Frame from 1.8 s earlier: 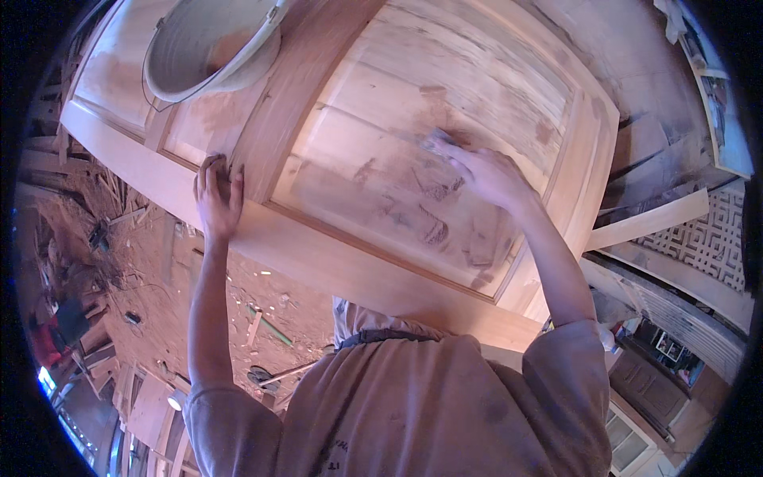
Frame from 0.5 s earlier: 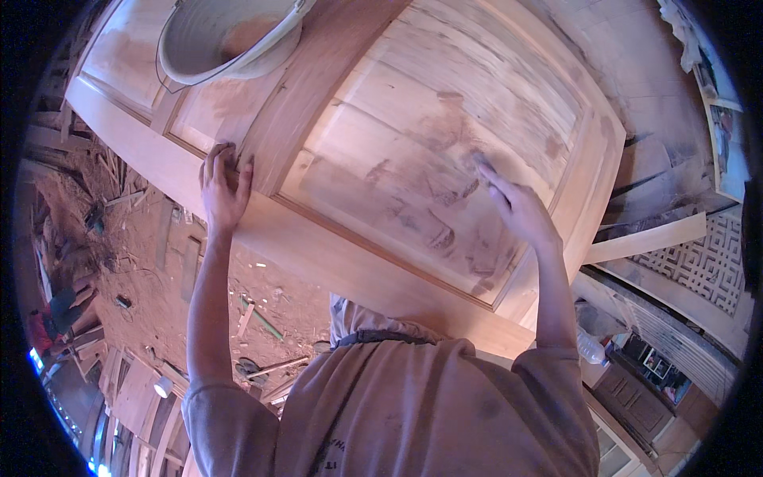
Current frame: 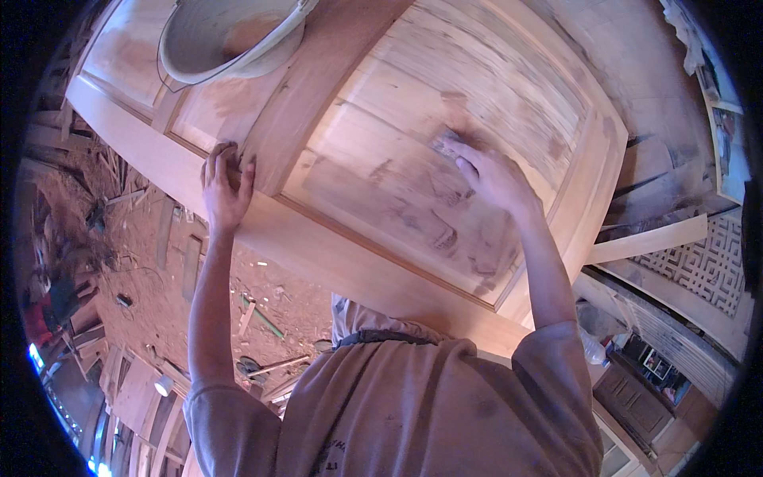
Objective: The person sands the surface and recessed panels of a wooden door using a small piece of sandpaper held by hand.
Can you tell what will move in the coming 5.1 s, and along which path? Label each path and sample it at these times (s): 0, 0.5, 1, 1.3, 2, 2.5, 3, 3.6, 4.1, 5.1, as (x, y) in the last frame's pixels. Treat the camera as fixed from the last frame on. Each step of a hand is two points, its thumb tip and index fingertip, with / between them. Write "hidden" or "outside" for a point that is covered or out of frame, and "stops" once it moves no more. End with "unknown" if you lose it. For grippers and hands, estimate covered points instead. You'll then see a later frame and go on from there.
small piece of sandpaper: (446, 141) (432, 127) (469, 161) (446, 143) (451, 148) (460, 156) (445, 141) (461, 150) (420, 135) (444, 143)
right hand: (464, 163)/(453, 144) (452, 151)/(439, 130) (484, 185)/(472, 162) (462, 166)/(450, 144) (469, 173)/(461, 148) (469, 179)/(471, 150) (454, 160)/(457, 134) (470, 172)/(469, 146) (426, 165)/(441, 136) (452, 163)/(445, 141)

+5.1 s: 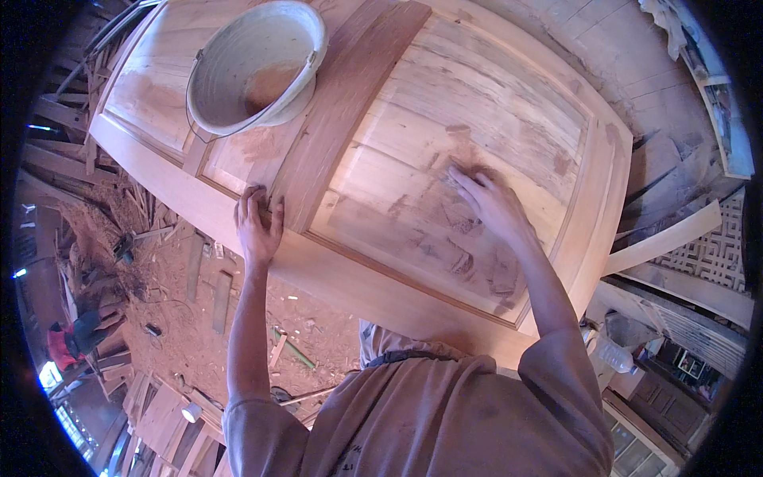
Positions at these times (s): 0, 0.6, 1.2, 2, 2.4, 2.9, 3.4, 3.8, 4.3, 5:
small piece of sandpaper: (454, 174) (470, 185) (449, 170) (492, 175) (487, 179) (501, 143) (558, 230) (534, 213) (529, 242) (533, 219)
left hand: (278, 204)/(262, 191) (279, 204)/(264, 191) (277, 204)/(262, 191) (276, 203)/(261, 189) (275, 203)/(260, 190) (274, 202)/(259, 188) (266, 204)/(252, 188) (262, 201)/(251, 187) stops
right hand: (463, 192)/(455, 172) (483, 201)/(473, 181) (460, 189)/(453, 170) (503, 189)/(494, 172) (494, 201)/(489, 183) (514, 152)/(510, 140) (555, 251)/(563, 234) (535, 235)/(538, 215) (525, 272)/(527, 251) (532, 236)/(533, 218)

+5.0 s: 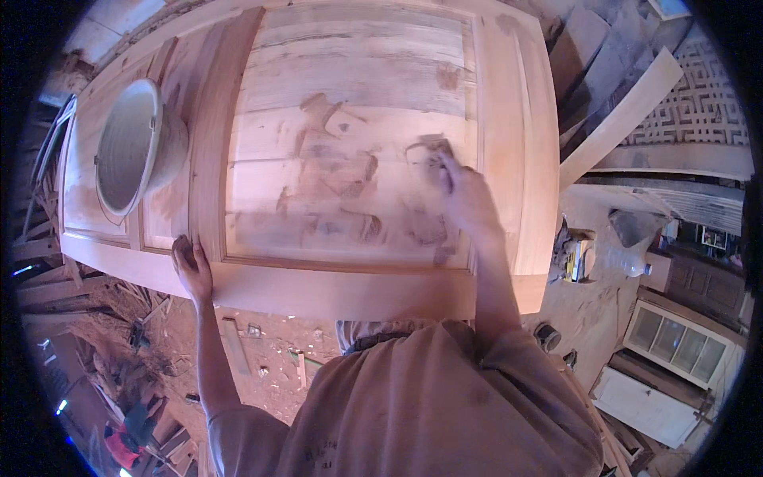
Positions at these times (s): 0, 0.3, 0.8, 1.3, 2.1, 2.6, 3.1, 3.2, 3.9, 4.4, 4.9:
small piece of sandpaper: (438, 150) (456, 121) (455, 78) (454, 114) (452, 74) (461, 110) (457, 70) (458, 67) (463, 88) (456, 81) (461, 50)
right hand: (443, 169)/(440, 150) (465, 146)/(463, 123) (462, 89)/(463, 74) (462, 138)/(460, 117) (465, 83)/(463, 72) (467, 125)/(465, 110) (463, 75)/(462, 64) (469, 69)/(466, 68) (465, 107)/(465, 91) (457, 89)/(456, 79) (466, 56)/(465, 55)

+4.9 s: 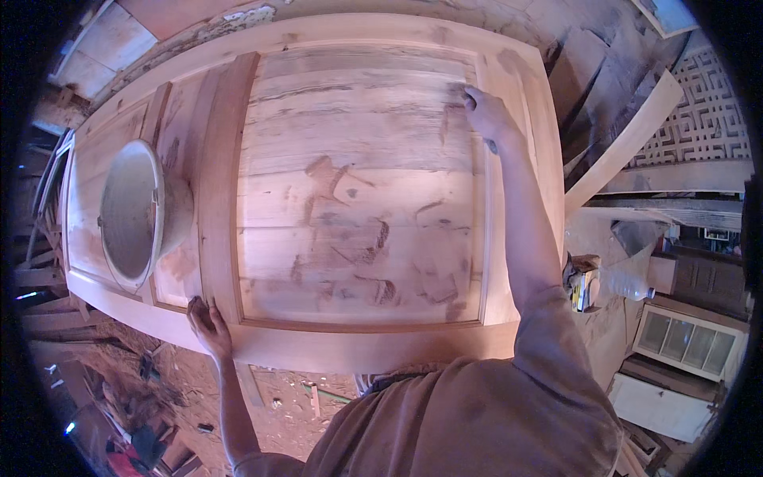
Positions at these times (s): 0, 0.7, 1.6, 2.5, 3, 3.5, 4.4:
small piece of sandpaper: (460, 94) (453, 137) (462, 105) (372, 87) (452, 37) (455, 61) (445, 34)
left hand: (210, 308)/(198, 301) (210, 309)/(199, 302) (214, 302)/(203, 296) (219, 312)/(206, 305) (220, 312)/(205, 306) (220, 321)/(204, 314) (217, 318)/(203, 314)
right hand: (466, 101)/(464, 98) (460, 145)/(458, 130) (473, 113)/(469, 96) (384, 108)/(389, 87) (453, 39)/(453, 37) (463, 70)/(460, 61) (444, 28)/(444, 28)

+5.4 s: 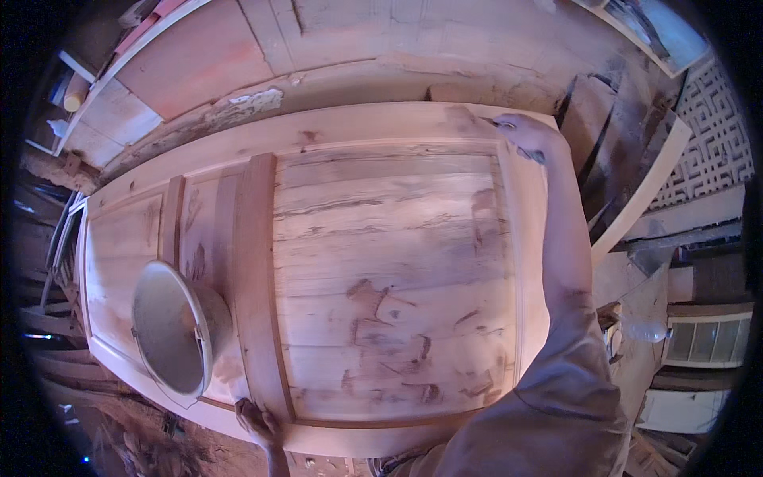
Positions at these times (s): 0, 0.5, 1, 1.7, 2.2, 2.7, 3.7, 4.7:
small piece of sandpaper: (489, 123) (528, 132) (537, 169) (539, 122) (533, 159) (559, 141) (304, 126) (302, 131)
left hand: (265, 413)/(247, 405) (259, 409)/(239, 400) (254, 407)/(236, 399) (260, 401)/(241, 392) (254, 410)/(237, 402) (258, 408)/(239, 400) (240, 399)/(221, 396) (240, 401)/(221, 398)
right hand: (497, 130)/(492, 127) (534, 128)/(526, 124) (544, 179)/(540, 168) (539, 117)/(529, 114) (542, 170)/(536, 160) (558, 144)/(552, 143) (309, 128)/(306, 123) (313, 132)/(308, 125)

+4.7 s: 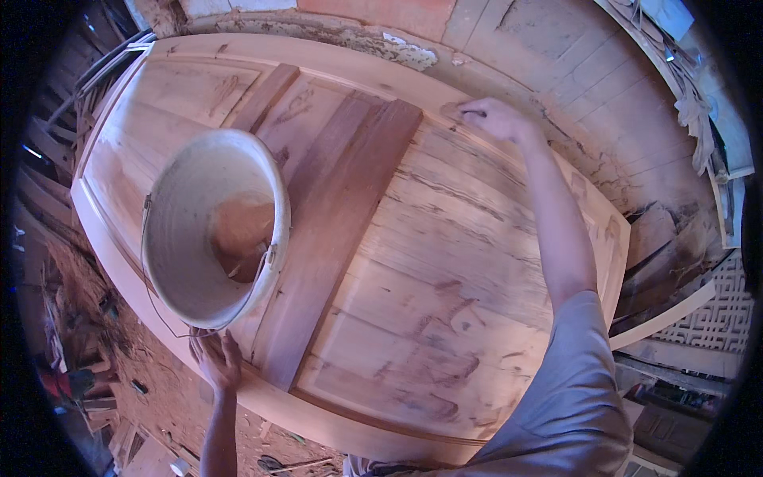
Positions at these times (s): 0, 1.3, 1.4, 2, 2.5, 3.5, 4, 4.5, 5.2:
small piece of sandpaper: (453, 111) (518, 112) (524, 118) (405, 362) (291, 305) outside outside (266, 341) (246, 339)
white plastic bucket with wire handle: (216, 229) (216, 229) (216, 229) (216, 229) (214, 223) outside outside outside outside
left hand: (225, 338)/(201, 324) (232, 334)/(208, 321) (233, 333)/(208, 321) (239, 324)/(216, 312) (237, 415)/(222, 397) (184, 375)/(179, 361) (166, 338)/(161, 323) (119, 264)/(118, 256) (126, 265)/(128, 264)
right hand: (465, 119)/(459, 109) (515, 119)/(511, 116) (521, 122)/(519, 118) (400, 367)/(410, 343) (280, 286)/(297, 280) outside outside (267, 379)/(279, 361) (244, 349)/(258, 333)

